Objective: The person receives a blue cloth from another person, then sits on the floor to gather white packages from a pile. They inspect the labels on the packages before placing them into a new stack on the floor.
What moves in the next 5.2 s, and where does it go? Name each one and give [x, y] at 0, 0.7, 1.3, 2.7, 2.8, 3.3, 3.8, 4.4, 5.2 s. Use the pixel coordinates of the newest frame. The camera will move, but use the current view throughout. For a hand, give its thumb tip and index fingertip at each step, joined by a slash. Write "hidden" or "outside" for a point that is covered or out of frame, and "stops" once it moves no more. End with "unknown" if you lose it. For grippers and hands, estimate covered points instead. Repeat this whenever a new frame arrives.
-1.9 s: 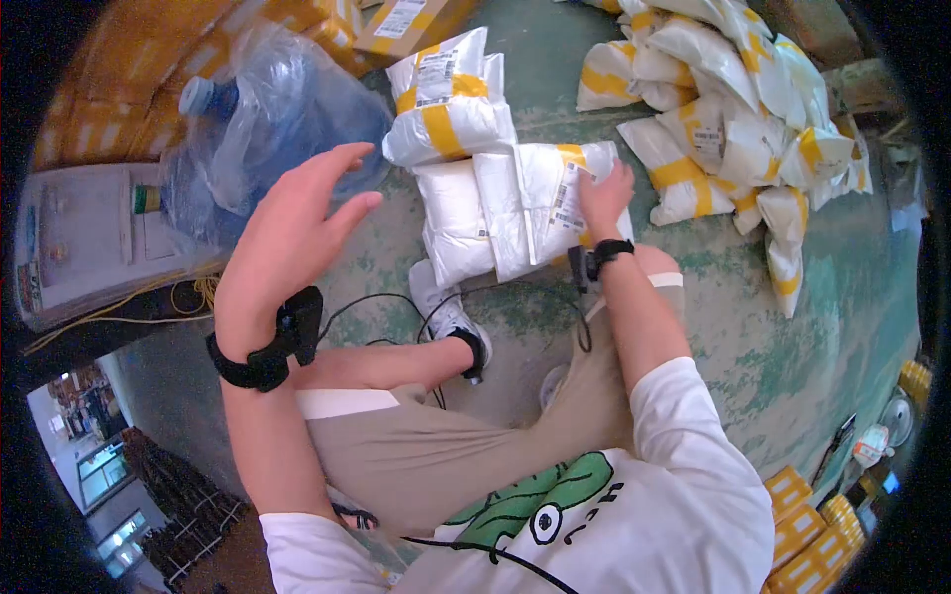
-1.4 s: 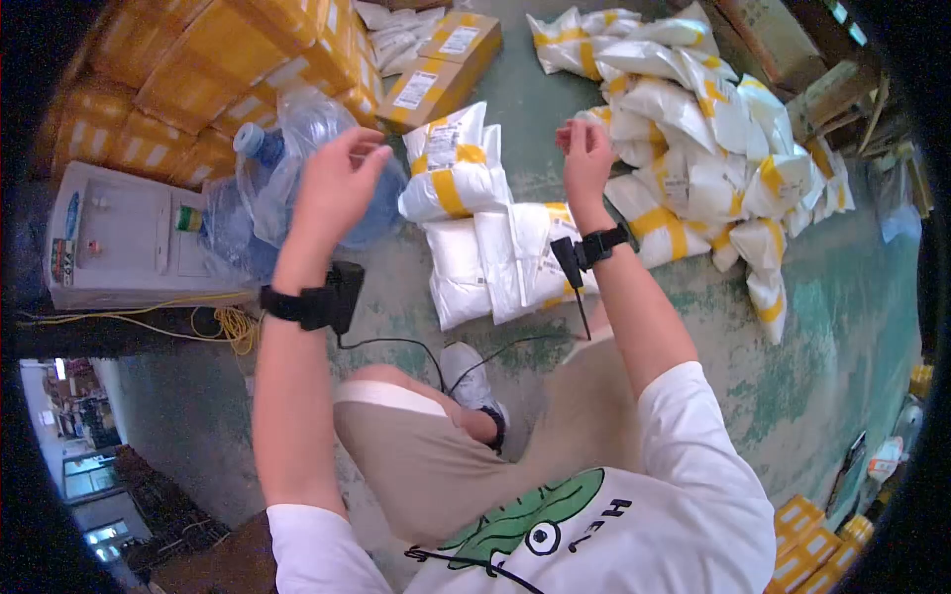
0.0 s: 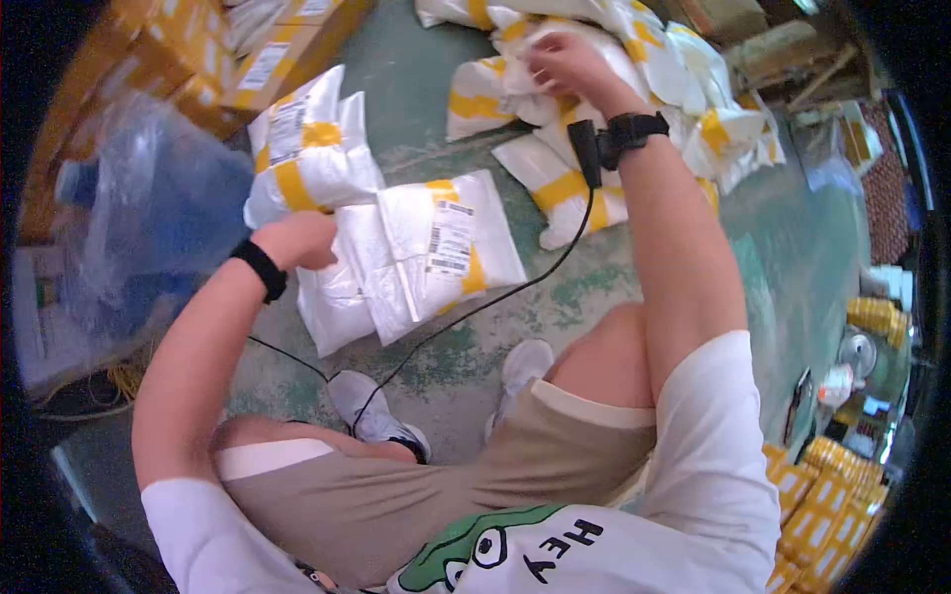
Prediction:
white package with crossed yellow tape: [302, 148] [302, 148] [302, 148] [259, 148] [261, 142] [262, 165] [267, 162] [263, 165] [259, 155]
white package with yellow stripe: [587, 48] [587, 48] [499, 58] [411, 242] [410, 242] [452, 187] [506, 190] [498, 220] [488, 223]
left hand: [331, 261]/[315, 250] [356, 195]/[345, 181] [360, 181]/[353, 162] [285, 174]/[297, 162] [272, 171]/[282, 162] [254, 178]/[258, 171] [265, 167]/[272, 160] [265, 181]/[262, 169] [258, 184]/[264, 177]
right hand: [521, 55]/[526, 60] [628, 104]/[642, 112] [515, 76]/[541, 81] [433, 223]/[454, 228] [430, 223]/[445, 229] [464, 129]/[464, 143] [522, 150]/[525, 159] [545, 218]/[567, 203] [482, 180]/[502, 202]

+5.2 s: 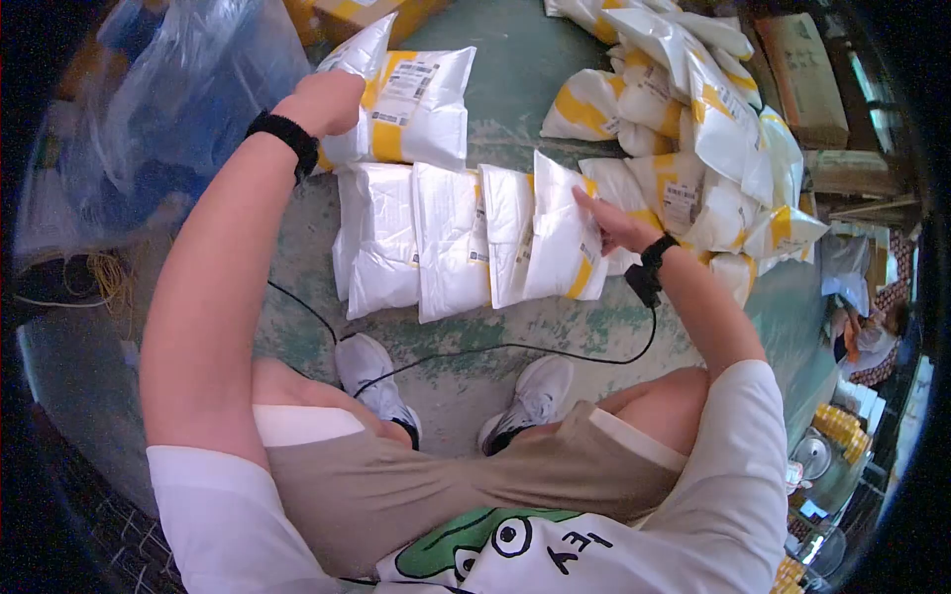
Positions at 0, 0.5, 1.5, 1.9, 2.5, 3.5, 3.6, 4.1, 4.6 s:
white package with crossed yellow tape: [354, 74] [364, 66] [343, 67] [362, 79] [416, 100] [407, 104] stops
white package with yellow stripe: [416, 104] [416, 104] [414, 96] [525, 93] [551, 108] stops
left hand: [339, 106]/[347, 101] [367, 111]/[346, 101] [329, 100]/[329, 99] [342, 69]/[339, 64] [376, 62]/[368, 63] [349, 129]/[337, 126] [351, 112]/[343, 122] [356, 125]/[336, 129] [349, 128]/[328, 127]
right hand: [575, 192]/[575, 216] [572, 204]/[573, 206] [441, 95]/[444, 107] [554, 63]/[543, 68] [577, 86]/[569, 91] [562, 122]/[560, 128] [560, 123]/[560, 128] [568, 129]/[563, 130] [562, 119]/[563, 123]

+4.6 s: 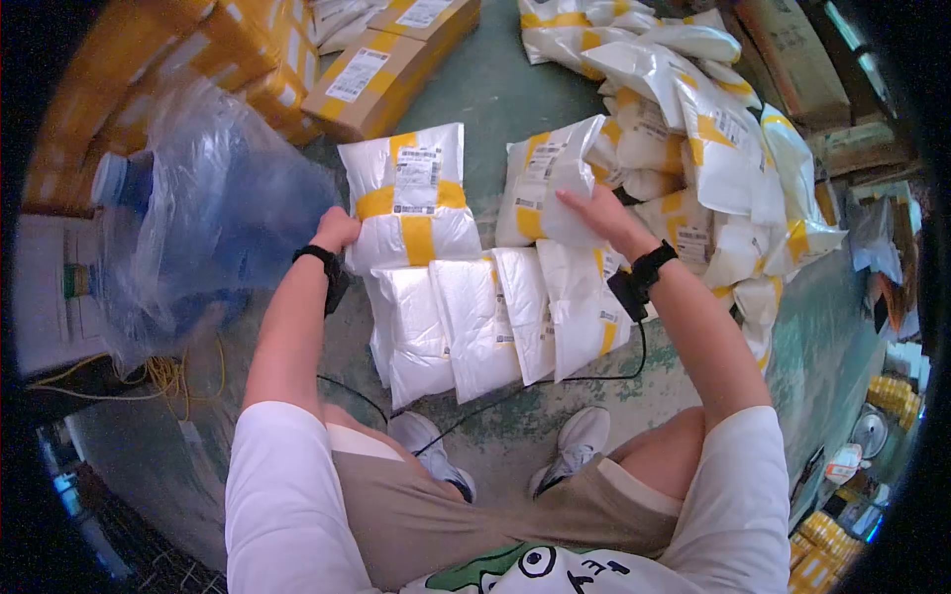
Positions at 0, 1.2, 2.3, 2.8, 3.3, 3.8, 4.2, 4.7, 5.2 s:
white package with crossed yellow tape: [409, 198] [437, 190] [416, 172] [415, 194] [421, 179] stops
white package with yellow stripe: [550, 186] [546, 161] [500, 190] [490, 185] stops
plump white package with yellow tape: [584, 161] [584, 161] [584, 161] [587, 162] [569, 187] [521, 219] [536, 232] [549, 231] [534, 188]
left hand: [363, 227]/[344, 226] [428, 174]/[407, 170] [462, 194]/[452, 202] [406, 198]/[386, 188] [601, 229]/[561, 154] [516, 235]/[500, 198] [528, 238]/[523, 206] [539, 223]/[518, 201] [508, 179]/[485, 169]
right hand: [561, 193]/[564, 192] [578, 145]/[572, 150] [613, 175]/[620, 154] [610, 146]/[613, 150] [601, 138]/[614, 155] [614, 149]/[619, 156] [616, 201]/[565, 219] [609, 203]/[612, 193] [644, 197]/[640, 204]

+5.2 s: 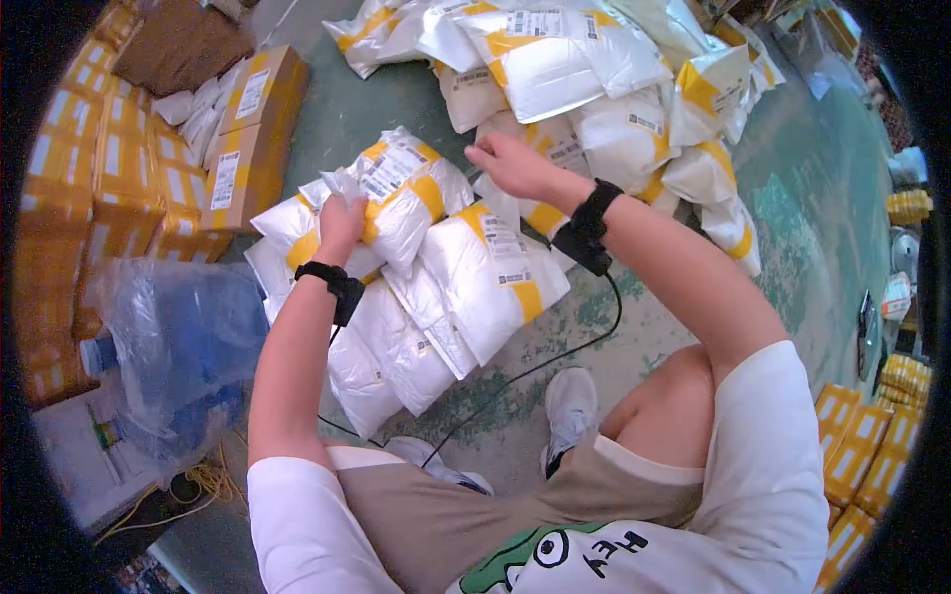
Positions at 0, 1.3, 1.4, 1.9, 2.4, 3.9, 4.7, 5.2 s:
plump white package with yellow tape: [398, 193] [421, 108] stops
large white package with yellow tape: [550, 62] [556, 46] [558, 44] [485, 31] [392, 128] [384, 182] [424, 179] [424, 179]
left hand: [363, 201]/[343, 204] [277, 280]/[259, 245] [271, 289]/[253, 254] [255, 281]/[245, 265] [280, 232]/[329, 239] [337, 166]/[333, 161] [337, 204]/[318, 186] [280, 270]/[280, 265]
right hand: [466, 149]/[479, 156] [510, 109]/[508, 69] [539, 92]/[535, 61] [574, 52]/[567, 42] [397, 35]/[394, 30] [518, 216]/[515, 192] [537, 193]/[539, 179] [574, 235]/[571, 255]

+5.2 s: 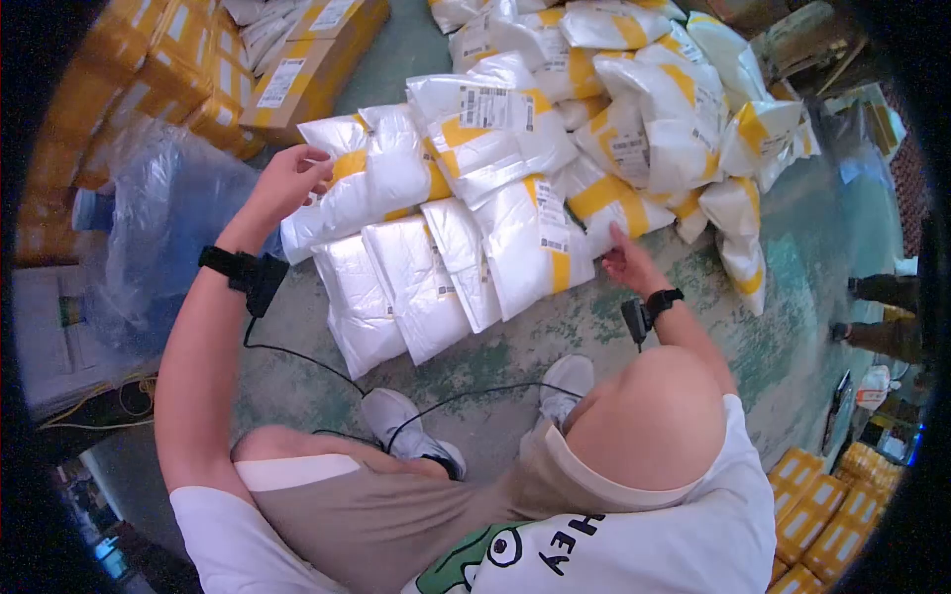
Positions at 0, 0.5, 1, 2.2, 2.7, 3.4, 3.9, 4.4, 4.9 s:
white package with crossed yellow tape: [609, 202] [609, 202] [613, 199] [580, 240] [573, 236] [575, 224] [566, 210] [569, 205] [572, 204]
cardboard box with label: [290, 88] [290, 88] [290, 88] [290, 88] [290, 88] [290, 88] [290, 88] [297, 81] [366, 24]
cardboard box with label: [339, 16] [339, 16] [339, 16] [339, 16] [339, 16] [339, 16] [339, 16] [339, 16] outside
left hand: [331, 165]/[329, 164] [276, 226]/[269, 228] [291, 222]/[282, 223] [347, 214]/[339, 210] [371, 210]/[364, 204] [308, 210]/[298, 205] [283, 131]/[277, 153] [296, 105]/[298, 115] [379, 53]/[380, 60]
right hand: [615, 223]/[604, 243] [596, 230]/[599, 254] [622, 209]/[623, 215] [625, 288]/[638, 307] [599, 238]/[626, 215] [594, 251]/[619, 213] [559, 227]/[586, 176] stops

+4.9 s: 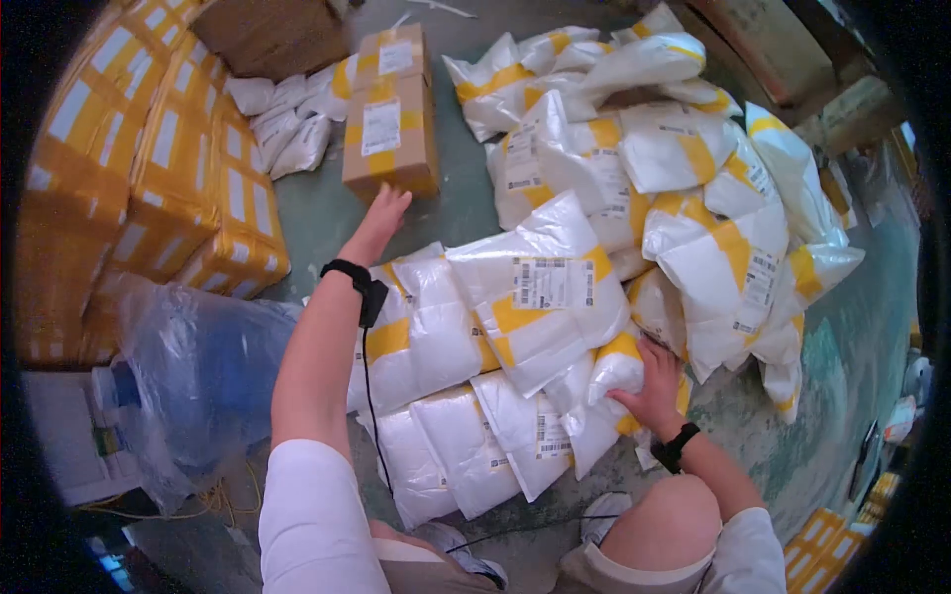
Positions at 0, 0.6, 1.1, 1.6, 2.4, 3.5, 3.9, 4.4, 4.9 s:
white package with crossed yellow tape: [624, 374] [623, 373] [640, 414] stops
white package with yellow tape and label: [728, 275] [728, 275] [728, 275] [709, 260] [411, 384] [424, 367] [285, 229] [324, 248] [313, 244]
left hand: [410, 188]/[411, 190] [363, 341]/[357, 329] [459, 433]/[448, 409] [446, 430]/[434, 396] [398, 429]/[388, 400] [378, 386]/[377, 368] [258, 263]/[267, 254] [311, 276]/[317, 279] [328, 282]/[306, 268]
right hand: [612, 395]/[642, 342] [611, 394]/[642, 345] [671, 391]/[693, 378] [740, 288]/[739, 297] [451, 434]/[468, 412] [512, 426]/[533, 370] [544, 402]/[554, 360] [564, 387]/[571, 364] [565, 378]/[574, 351]

